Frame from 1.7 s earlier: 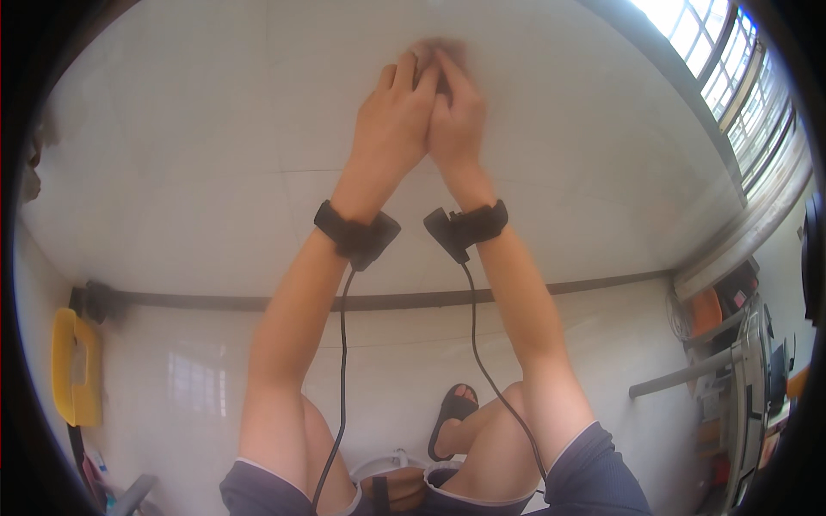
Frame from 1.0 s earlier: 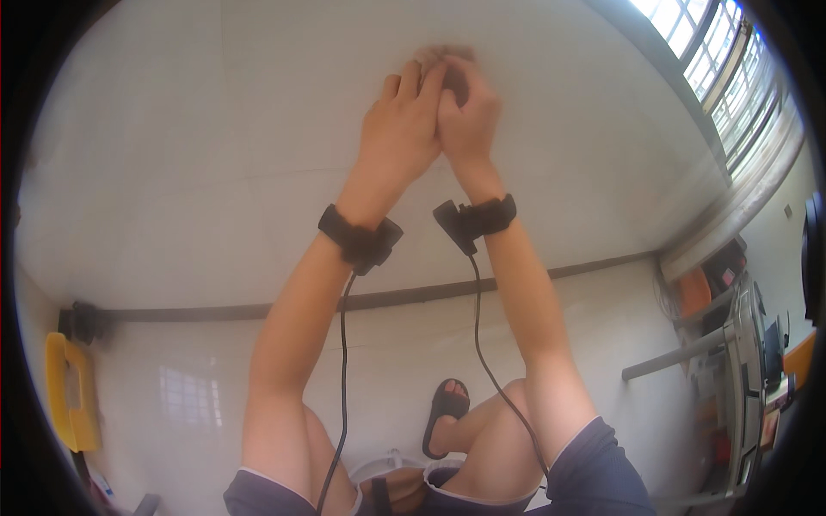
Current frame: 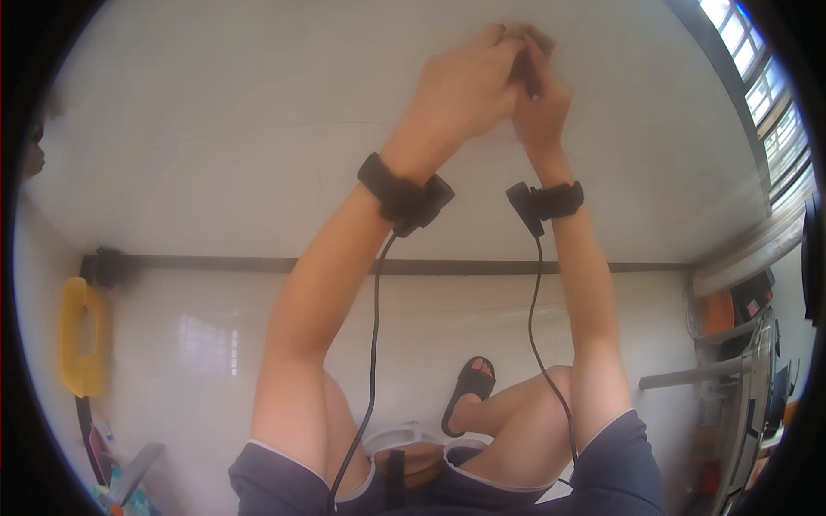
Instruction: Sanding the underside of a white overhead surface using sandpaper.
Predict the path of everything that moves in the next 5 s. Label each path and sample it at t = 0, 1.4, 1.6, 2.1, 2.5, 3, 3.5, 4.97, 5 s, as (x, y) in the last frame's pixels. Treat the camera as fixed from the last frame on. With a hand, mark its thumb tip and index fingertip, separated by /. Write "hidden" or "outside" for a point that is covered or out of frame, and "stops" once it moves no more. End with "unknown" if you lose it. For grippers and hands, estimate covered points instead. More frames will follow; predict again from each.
folded pinkish-brown rubbing pad: (523, 67) (450, 109) (458, 71) (468, 114) (460, 113) (518, 78) (530, 125) (394, 130) (396, 131)
left hand: (506, 79)/(517, 57) (434, 59)/(419, 49) (439, 70)/(433, 53) (471, 70)/(468, 48) (465, 84)/(462, 77) (497, 89)/(512, 59) (516, 128)/(540, 104) (392, 151)/(380, 97) (391, 155)/(382, 101)
right hand: (521, 76)/(520, 41) (449, 82)/(436, 51) (454, 81)/(446, 45) (463, 78)/(459, 41) (455, 94)/(448, 74) (519, 67)/(521, 57) (540, 102)/(536, 93) (391, 122)/(374, 103) (393, 125)/(376, 105)

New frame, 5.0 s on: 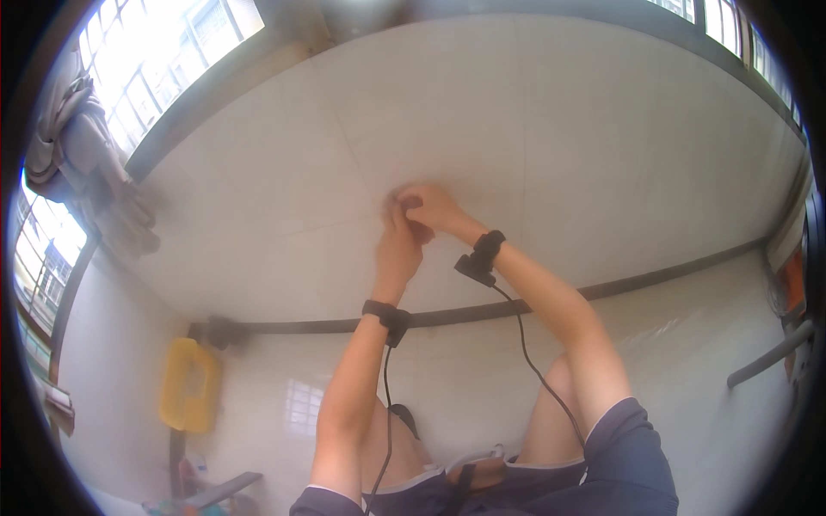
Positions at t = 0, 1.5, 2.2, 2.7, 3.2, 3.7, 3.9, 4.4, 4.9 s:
folded pinkish-brown rubbing pad: (413, 213) (474, 180) (504, 187) (481, 216) (452, 210) (420, 209) (409, 219) (423, 201) (459, 219)
left hand: (413, 231)/(396, 194) (468, 208)/(463, 174) (494, 210)/(496, 178) (466, 230)/(476, 195) (439, 221)/(445, 195) (417, 220)/(417, 194) (407, 228)/(406, 200) (420, 223)/(415, 186) (444, 234)/(447, 200)
right hand: (409, 209)/(396, 195) (474, 194)/(468, 169) (505, 193)/(503, 174) (487, 220)/(481, 194) (458, 214)/(453, 186) (427, 222)/(416, 190) (420, 233)/(407, 201) (425, 220)/(417, 181) (462, 233)/(457, 197)

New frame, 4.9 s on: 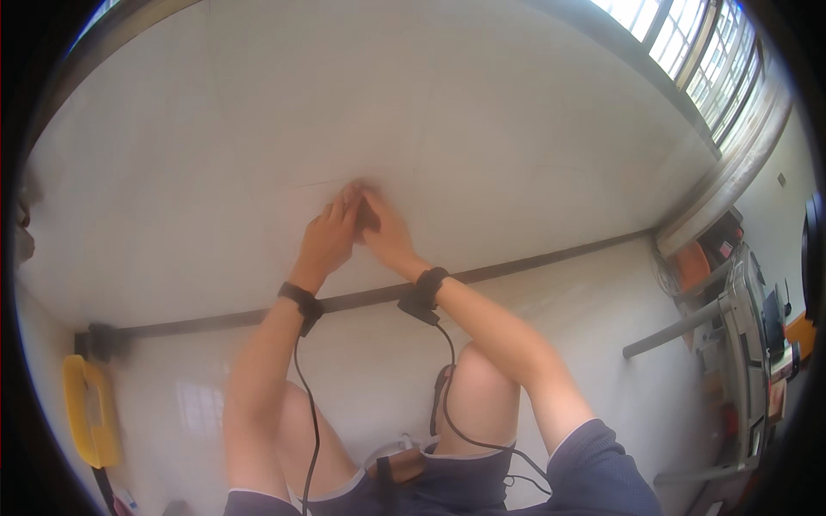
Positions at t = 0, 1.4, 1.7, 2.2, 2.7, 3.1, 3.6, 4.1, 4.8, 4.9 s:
folded pinkish-brown rubbing pad: (365, 212) (364, 214) (343, 214) (320, 208) (329, 203) (353, 210) (403, 222) (402, 199) (346, 197) (344, 191)
left hand: (346, 227)/(355, 190) (355, 232)/(352, 206) (343, 237)/(333, 207) (326, 223)/(313, 189) (342, 223)/(320, 187) (362, 233)/(338, 195) (392, 244)/(400, 209) (390, 235)/(391, 191) (356, 230)/(344, 186) (353, 227)/(339, 183)
right hand: (367, 227)/(366, 187) (361, 220)/(357, 201) (339, 222)/(335, 201) (324, 221)/(317, 194) (334, 220)/(324, 186) (355, 223)/(347, 192) (394, 234)/(400, 205) (399, 217)/(398, 188) (348, 201)/(346, 180) (343, 196)/(339, 177)

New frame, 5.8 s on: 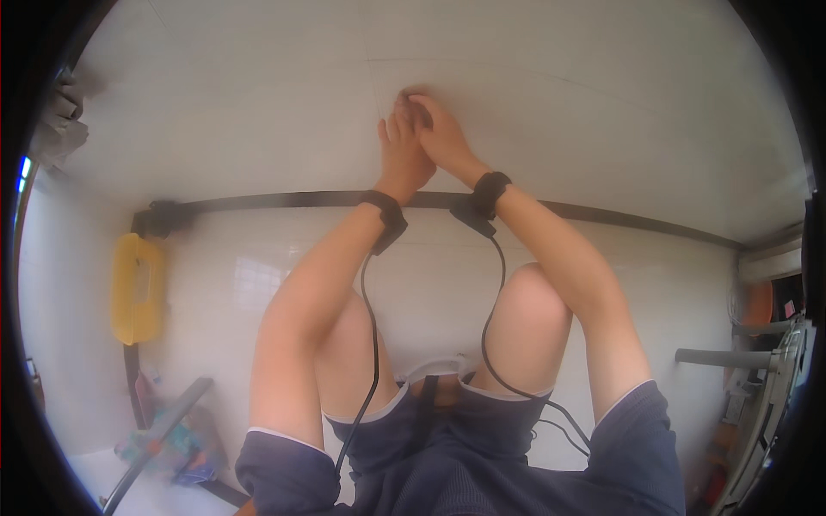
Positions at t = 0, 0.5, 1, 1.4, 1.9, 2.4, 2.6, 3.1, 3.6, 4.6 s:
folded pinkish-brown rubbing pad: (418, 115) (476, 112) (504, 126) (500, 127) (450, 127) (422, 126) (408, 121) (395, 129) (415, 133) (492, 156)
left hand: (433, 136)/(414, 96) (454, 138)/(459, 98) (478, 151)/(494, 120) (486, 150)/(496, 118) (445, 143)/(456, 117) (431, 143)/(433, 115) (416, 135)/(413, 104) (411, 144)/(391, 107) (425, 155)/(420, 114) (455, 173)/(479, 139)
right hand: (416, 114)/(411, 93) (470, 132)/(467, 97) (496, 143)/(502, 115) (492, 134)/(498, 116) (440, 138)/(447, 116) (411, 136)/(422, 118) (405, 140)/(415, 107) (396, 141)/(393, 108) (413, 139)/(416, 112) (492, 164)/(493, 136)

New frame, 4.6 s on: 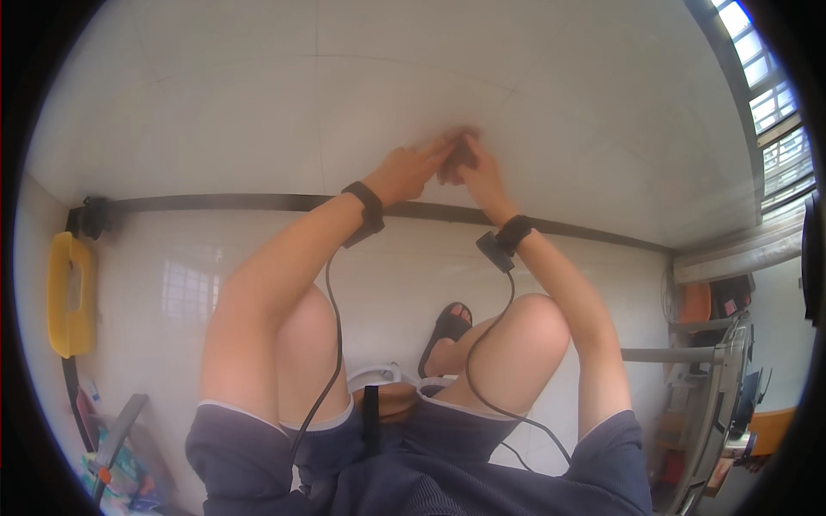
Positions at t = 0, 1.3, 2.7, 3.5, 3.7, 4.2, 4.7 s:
folded pinkish-brown rubbing pad: (458, 156) (369, 121) (467, 155) (428, 170) (426, 175) (416, 172) (397, 160)
left hand: (415, 171)/(449, 137) (359, 146)/(359, 102) (454, 162)/(469, 139) (424, 183)/(437, 165) (417, 180)/(426, 166) (419, 169)/(429, 158) (398, 141)/(410, 126)
right hand: (456, 165)/(460, 134) (363, 133)/(356, 101) (474, 149)/(464, 139) (440, 168)/(428, 168) (425, 161)/(417, 170) (424, 151)/(418, 162) (408, 138)/(397, 135)

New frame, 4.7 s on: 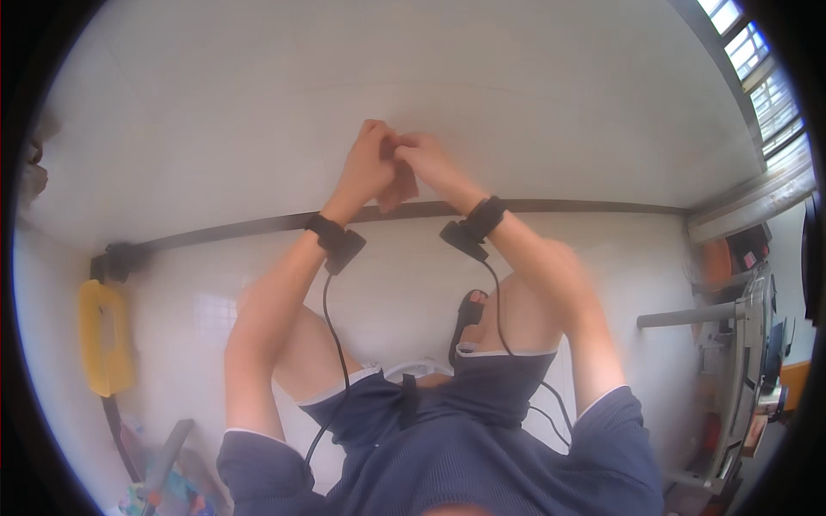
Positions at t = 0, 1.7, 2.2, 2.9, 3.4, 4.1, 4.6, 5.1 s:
folded pinkish-brown rubbing pad: (395, 174) (438, 234) (485, 277) (545, 339) (550, 284) (493, 297) (550, 225) (547, 66)
left hand: (393, 158)/(400, 143) (422, 240)/(454, 220) (481, 292)/(492, 274) (543, 343)/(548, 335) (534, 284)/(522, 258) (483, 303)/(497, 283) (555, 246)/(551, 230) (508, 65)/(530, 59)
right hand: (401, 154)/(391, 153) (456, 268)/(440, 243) (507, 294)/(495, 279) (568, 361)/(558, 354) (577, 294)/(570, 280) (523, 342)/(505, 326) (579, 253)/(571, 231) (556, 74)/(557, 43)

